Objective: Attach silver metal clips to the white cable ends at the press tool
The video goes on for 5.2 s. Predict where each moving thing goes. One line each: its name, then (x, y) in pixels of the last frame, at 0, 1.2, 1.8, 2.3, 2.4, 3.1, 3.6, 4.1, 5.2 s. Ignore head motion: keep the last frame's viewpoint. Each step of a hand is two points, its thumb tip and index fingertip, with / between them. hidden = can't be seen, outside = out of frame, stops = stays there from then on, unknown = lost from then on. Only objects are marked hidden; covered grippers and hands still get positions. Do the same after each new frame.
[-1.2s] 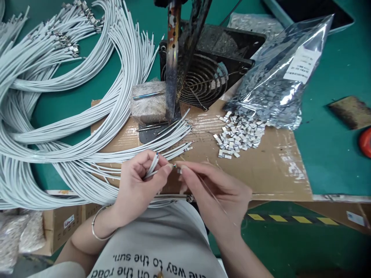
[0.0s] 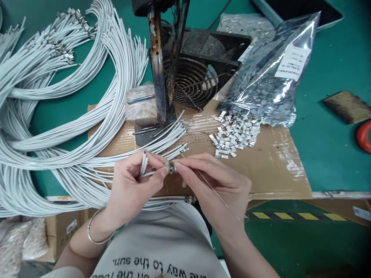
bunch of white cables: (144, 164) (143, 162) (142, 163) (146, 167) (146, 167) (143, 163) (144, 162) (145, 162) (137, 147)
thin solder wire: (216, 192) (219, 193) (216, 193) (221, 194) (221, 195) (225, 182) (220, 187) stops
silver metal clip: (175, 168) (178, 169) (174, 169) (175, 173) (175, 173) (185, 163) (175, 166) (174, 167) (166, 146)
left hand: (168, 168)/(164, 174) (165, 164)/(159, 172) (167, 164)/(162, 170) (165, 168)/(164, 173) (165, 169)/(165, 173) (165, 164)/(164, 170) (169, 164)/(165, 170) (168, 166)/(165, 172) (160, 146)/(159, 154)
right hand: (177, 165)/(172, 164) (181, 165)/(179, 167) (179, 165)/(174, 166) (174, 168)/(171, 166) (175, 168)/(172, 168) (186, 158)/(187, 160) (178, 162)/(174, 165) (177, 164)/(174, 167) (193, 153)/(195, 167)

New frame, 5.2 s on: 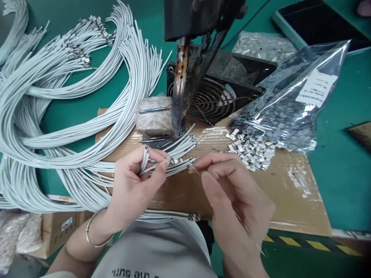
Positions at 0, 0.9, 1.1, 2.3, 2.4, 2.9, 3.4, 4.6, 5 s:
bunch of white cables: (145, 159) (145, 149) (145, 148) (145, 144) stops
thin solder wire: (235, 215) (226, 200) (223, 197) (228, 192) (228, 192) (226, 189) (225, 191) stops
silver metal clip: (175, 161) (175, 149) (175, 146) (177, 142) stops
left hand: (168, 160)/(167, 168) (168, 149)/(168, 156) (168, 149)/(168, 154) (168, 143)/(170, 147) stops
right hand: (203, 172)/(205, 188) (187, 161)/(194, 171) (185, 161)/(193, 167) (187, 156)/(195, 163) (187, 156)/(194, 163) (186, 153)/(194, 161) (185, 154)/(192, 161) (185, 158)/(192, 161) (183, 157)/(190, 161)

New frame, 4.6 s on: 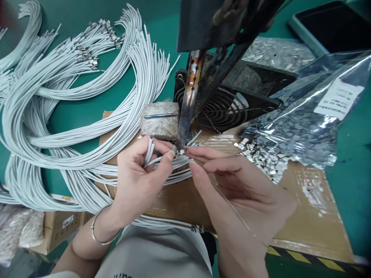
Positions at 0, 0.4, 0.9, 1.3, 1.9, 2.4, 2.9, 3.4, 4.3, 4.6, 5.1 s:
thin solder wire: (234, 210) (234, 210) (234, 210) (234, 210) (231, 207) (230, 207) (224, 205) (226, 208) (228, 209) (226, 208) (224, 206)
right hand: (191, 168)/(198, 173) (189, 167)/(196, 172) (192, 160)/(198, 172) (190, 166)/(197, 171) (189, 166)/(197, 172) (190, 165)/(195, 169) (189, 169)/(193, 172) stops

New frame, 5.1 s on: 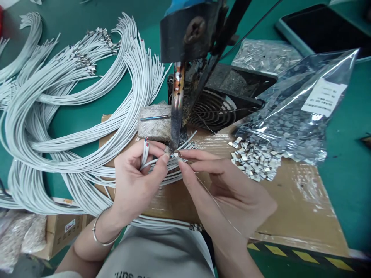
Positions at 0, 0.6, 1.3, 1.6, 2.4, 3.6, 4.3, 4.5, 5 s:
bunch of white cables: (145, 154) (148, 158) (148, 156) (156, 168) (163, 195) (160, 193) (158, 194) (160, 196) (149, 183)
thin solder wire: (216, 202) (217, 203) (216, 202) (220, 201) (283, 245) (221, 235) (222, 231) (215, 223) (214, 229)
silver metal clip: (176, 154) (178, 158) (176, 156) (184, 170) (189, 205) stops
left hand: (169, 153)/(170, 159) (171, 157)/(170, 163) (170, 155)/(167, 160) (175, 168)/(172, 176) (178, 199)/(176, 205) (174, 206)/(161, 205) (171, 198)/(163, 209) (170, 194)/(163, 208) (171, 188)/(164, 195)
right hand: (181, 167)/(185, 171) (184, 170)/(190, 175) (182, 168)/(186, 172) (236, 160)/(237, 166) (227, 183)/(233, 187) (173, 199)/(170, 199) (177, 205)/(179, 212) (176, 198)/(175, 206) (179, 196)/(172, 192)

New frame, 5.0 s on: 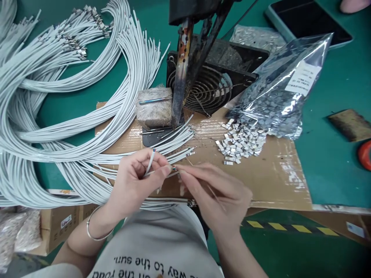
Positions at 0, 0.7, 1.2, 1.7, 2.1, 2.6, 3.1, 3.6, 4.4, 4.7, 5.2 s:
bunch of white cables: (150, 163) (151, 166) (150, 161) (150, 160) (150, 159) (151, 160) (151, 160) (151, 157) (147, 143) (147, 140) (147, 135)
thin solder wire: (213, 194) (222, 211) (238, 182) (226, 185) (222, 184) (222, 187) (220, 184) (215, 180) (229, 190) (228, 186) (228, 178)
silver metal clip: hidden hidden (199, 165) (182, 162) (179, 162) (179, 164) (180, 163) (178, 161) (177, 145) (176, 140) (176, 135)
left hand: (172, 166)/(166, 172) (176, 176)/(167, 178) (170, 166)/(165, 169) (170, 163)/(167, 169) (172, 165)/(169, 168) (172, 164)/(170, 170) (172, 165)/(172, 172) (172, 163)/(171, 168) (170, 149)/(168, 153) (171, 144)/(170, 147) (170, 139)/(170, 142)
right hand: (180, 173)/(175, 166) (184, 176)/(168, 170) (201, 158)/(202, 157) (186, 159)/(183, 158) (182, 158)/(179, 160) (182, 160)/(178, 161) (183, 159)/(178, 157) (181, 157)/(177, 157) (192, 155)/(199, 165) (188, 155)/(196, 163) (190, 147)/(195, 156)

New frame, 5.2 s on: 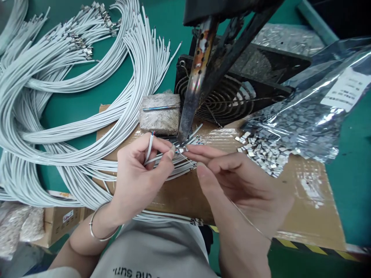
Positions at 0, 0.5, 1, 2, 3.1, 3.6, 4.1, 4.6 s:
left hand: (174, 154)/(174, 158) (172, 147)/(174, 151) (174, 146)/(175, 151) (174, 146)/(174, 150) (176, 149)/(175, 152) stops
right hand: (197, 165)/(203, 180) (198, 157)/(203, 172) (198, 156)/(205, 170) (196, 158)/(202, 169) (194, 159)/(202, 168) (195, 159)/(201, 167) (194, 159)/(200, 166) (194, 159)/(199, 165)

